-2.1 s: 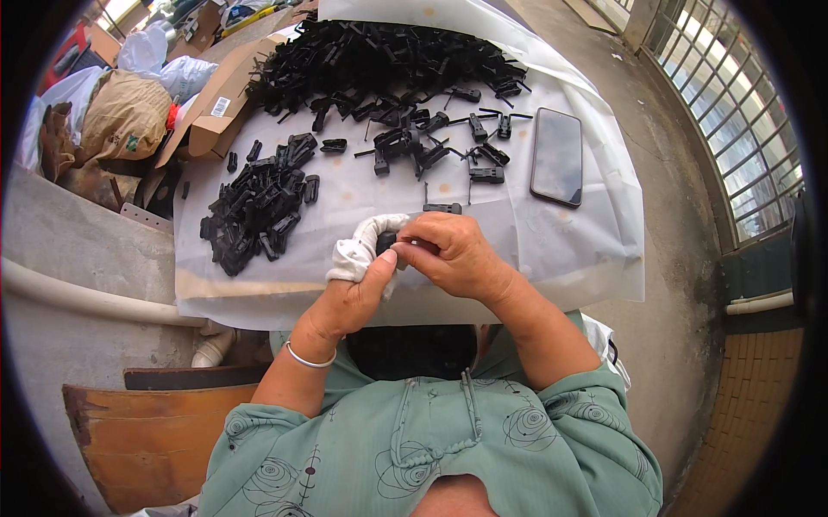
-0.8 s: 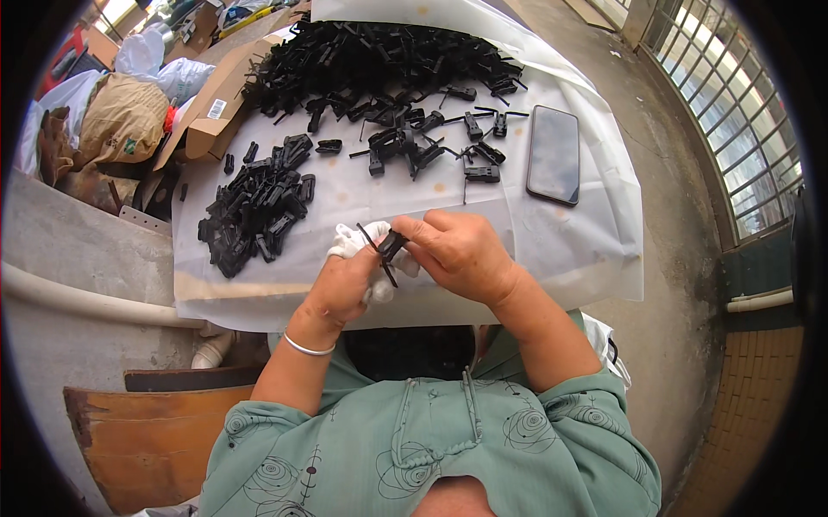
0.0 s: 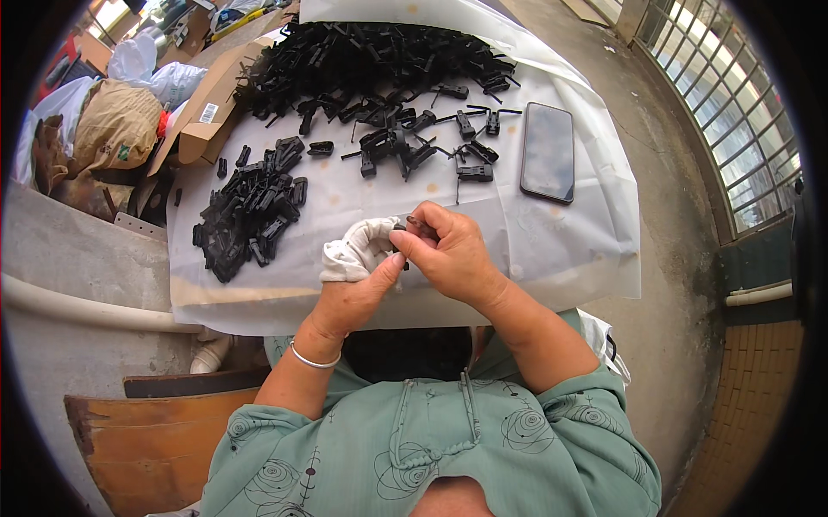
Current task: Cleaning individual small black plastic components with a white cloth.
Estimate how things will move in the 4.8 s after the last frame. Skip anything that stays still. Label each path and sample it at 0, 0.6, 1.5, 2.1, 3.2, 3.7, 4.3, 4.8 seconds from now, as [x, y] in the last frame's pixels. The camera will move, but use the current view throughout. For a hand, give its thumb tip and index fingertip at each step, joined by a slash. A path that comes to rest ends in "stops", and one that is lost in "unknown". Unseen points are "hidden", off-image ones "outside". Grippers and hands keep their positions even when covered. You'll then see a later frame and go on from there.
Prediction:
small black plastic part: [401, 237] [384, 239] [381, 241] [381, 240] [377, 249] [380, 247] [373, 248] hidden
small black plastic part: [475, 172] [475, 172] [475, 172] [475, 172] [475, 172] [475, 172] [475, 172] [453, 188]
thin metal trimming blade: [411, 225] hidden hidden hidden [397, 241] [407, 235] hidden hidden
left hand: [401, 254]/[400, 228] [386, 256]/[383, 226] [384, 254]/[383, 229] [382, 253]/[380, 228] [374, 247]/[384, 222] [390, 259]/[397, 238] [378, 260]/[384, 238] [342, 222]/[337, 192]
right hand: [399, 235]/[412, 235] [392, 242]/[403, 253] [388, 243]/[398, 259] [388, 246]/[399, 260] [395, 251]/[394, 238] [393, 246]/[407, 242] [381, 250]/[394, 259] [469, 198]/[472, 182]

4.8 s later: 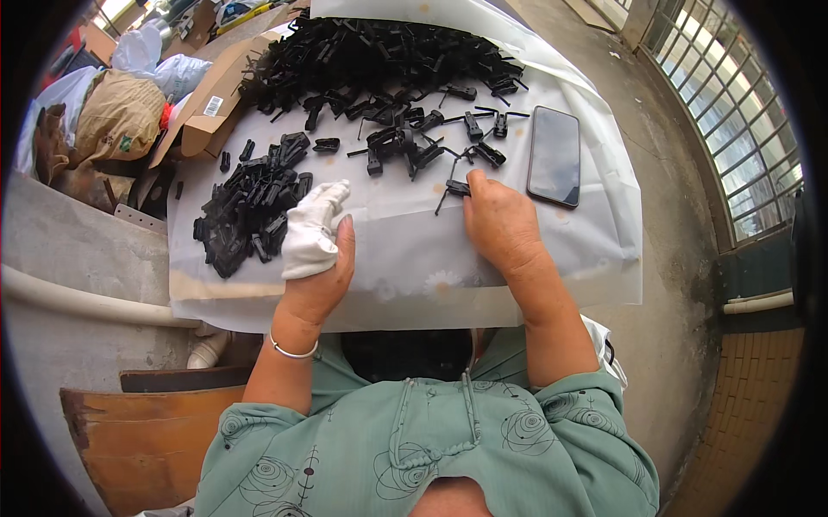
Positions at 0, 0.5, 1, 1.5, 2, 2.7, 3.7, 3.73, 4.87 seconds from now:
small black plastic part: [458, 189] [398, 250] [409, 234] [399, 234] [395, 238] [382, 238] [307, 195] [307, 195] hidden
thin metal trimming blade: hidden hidden [427, 223] hidden hidden [403, 243] [411, 207] [419, 195] hidden
left hand: [346, 220]/[342, 190] [382, 231]/[398, 225] [410, 253]/[408, 225] [401, 252]/[398, 223] [398, 246]/[397, 220] [381, 241]/[387, 212] [332, 225]/[329, 187] [307, 214]/[296, 172] [419, 183]/[416, 162]
right hand: [473, 199]/[477, 183] [412, 257]/[402, 232] [409, 233]/[416, 236] [407, 236]/[423, 252] [401, 232]/[414, 245] [408, 252]/[407, 236] [399, 221]/[408, 225] [409, 205]/[418, 209] [425, 211]/[438, 189]

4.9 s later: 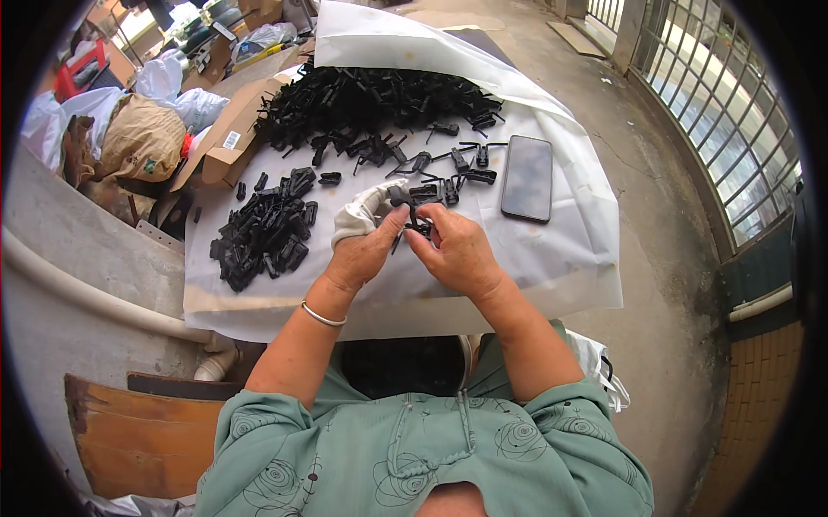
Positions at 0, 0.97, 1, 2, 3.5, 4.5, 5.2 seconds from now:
small black plastic part: [400, 198] [396, 240] [395, 239] [390, 248] [374, 259] hidden hidden
small black plastic part: hidden hidden hidden [419, 231] [419, 231] [412, 231] [397, 244]
left hand: [405, 208]/[404, 190] [399, 257]/[400, 235] [396, 255]/[397, 233] [396, 260]/[393, 232] [377, 270]/[384, 253] [401, 248]/[403, 212] [395, 251]/[397, 232]
right hand: [411, 231]/[422, 212] [403, 241]/[417, 246] [404, 241]/[416, 248] [395, 248]/[400, 267] [380, 266]/[393, 277] [420, 246]/[419, 218] [399, 275]/[388, 257]

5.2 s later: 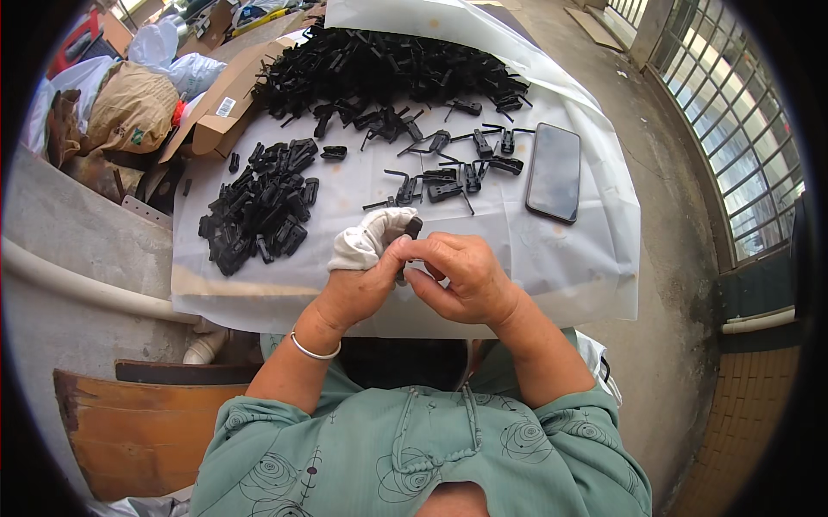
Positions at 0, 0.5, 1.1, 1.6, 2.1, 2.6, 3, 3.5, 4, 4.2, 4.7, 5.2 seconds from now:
small black plastic part: [410, 235] [407, 228] [414, 233] [419, 235] [409, 236] [404, 239] [384, 232] [392, 248] [386, 247] [382, 249] hidden hidden
small black plastic part: [393, 208] [393, 208] [393, 208] [393, 208] [393, 208] [393, 208] [393, 208] [393, 208] [393, 208] [393, 208] [395, 213] [386, 227]
left hand: [407, 241]/[410, 219] [402, 234]/[405, 214] [409, 245]/[411, 218] [414, 253]/[415, 224] [406, 256]/[407, 227] [404, 254]/[405, 225] [399, 243]/[386, 210] [393, 260]/[404, 228] [392, 258]/[403, 233] [385, 264]/[398, 240] [281, 202]/[267, 162] [358, 206]/[369, 207]
right hand: [411, 271]/[402, 252] [404, 271]/[402, 255] [419, 246]/[425, 242] [422, 243]/[429, 240] [414, 241]/[425, 240] [410, 244]/[417, 260] [411, 245]/[415, 252] [406, 255]/[412, 250] [403, 253]/[414, 263] [390, 259]/[403, 270] [396, 229]/[411, 223] [413, 228]/[403, 205]

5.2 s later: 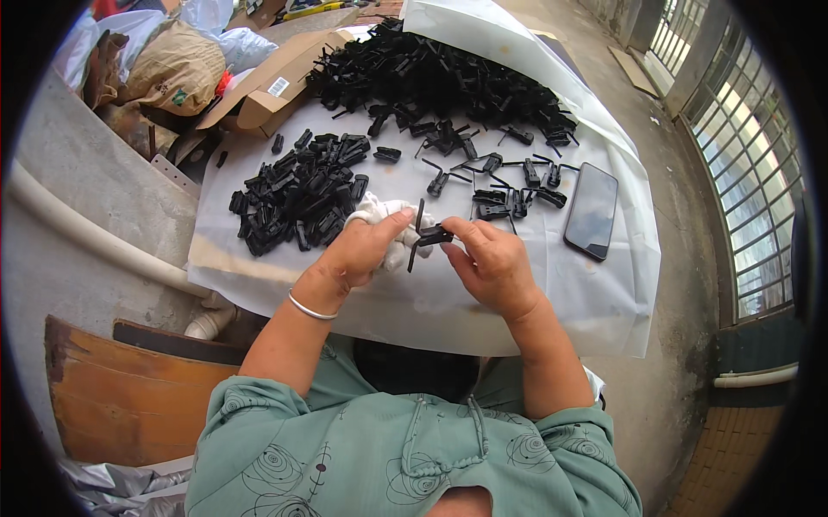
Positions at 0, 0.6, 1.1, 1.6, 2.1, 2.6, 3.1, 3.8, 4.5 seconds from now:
small black plastic part: [433, 235] [445, 242] [432, 243] [407, 221] [426, 242] hidden hidden hidden hidden
small black plastic part: [493, 212] [493, 212] [493, 212] [493, 212] [493, 212] [489, 210] [443, 224] [446, 245] [438, 246]
thin metal trimming blade: hidden [462, 234] [453, 240] [443, 245] [450, 247] [457, 249] [463, 251] hidden hidden
left hand: [407, 211]/[417, 213] [440, 254]/[446, 232] [434, 256]/[435, 227] [412, 226]/[416, 204] [429, 253]/[440, 236] [350, 195]/[339, 145] [444, 245]/[436, 219] [443, 261]/[448, 241] [435, 256]/[439, 234]
right hand: [458, 241]/[454, 218] [445, 237]/[456, 248] [439, 241]/[441, 261] [447, 248]/[449, 246] [440, 247]/[445, 260] [491, 220]/[507, 228] [452, 259]/[464, 272] [450, 246]/[455, 268] [443, 243]/[445, 264]

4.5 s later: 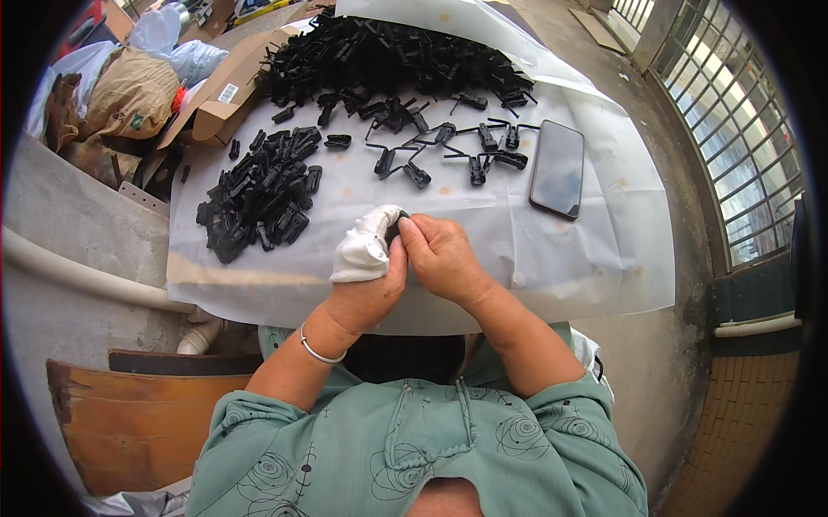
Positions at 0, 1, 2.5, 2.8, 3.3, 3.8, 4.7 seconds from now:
small black plastic part: [396, 226] [370, 209] hidden hidden hidden hidden hidden
small black plastic part: [417, 174] [417, 174] [415, 174] [409, 209] [396, 220] [400, 221] [394, 236]
thin metal trimming blade: hidden [393, 242] hidden hidden hidden hidden [419, 232]
left hand: [396, 237]/[398, 214] [375, 217]/[370, 191] [329, 198]/[317, 155] [375, 228]/[387, 192] [392, 225]/[399, 209] [400, 237]/[403, 214] [396, 243]/[406, 219]
right hand: [402, 223]/[409, 244] [408, 238]/[414, 238] [412, 187]/[427, 185] [416, 218]/[423, 200] [392, 253]/[394, 231] [407, 225]/[418, 237] [408, 240]/[415, 237]

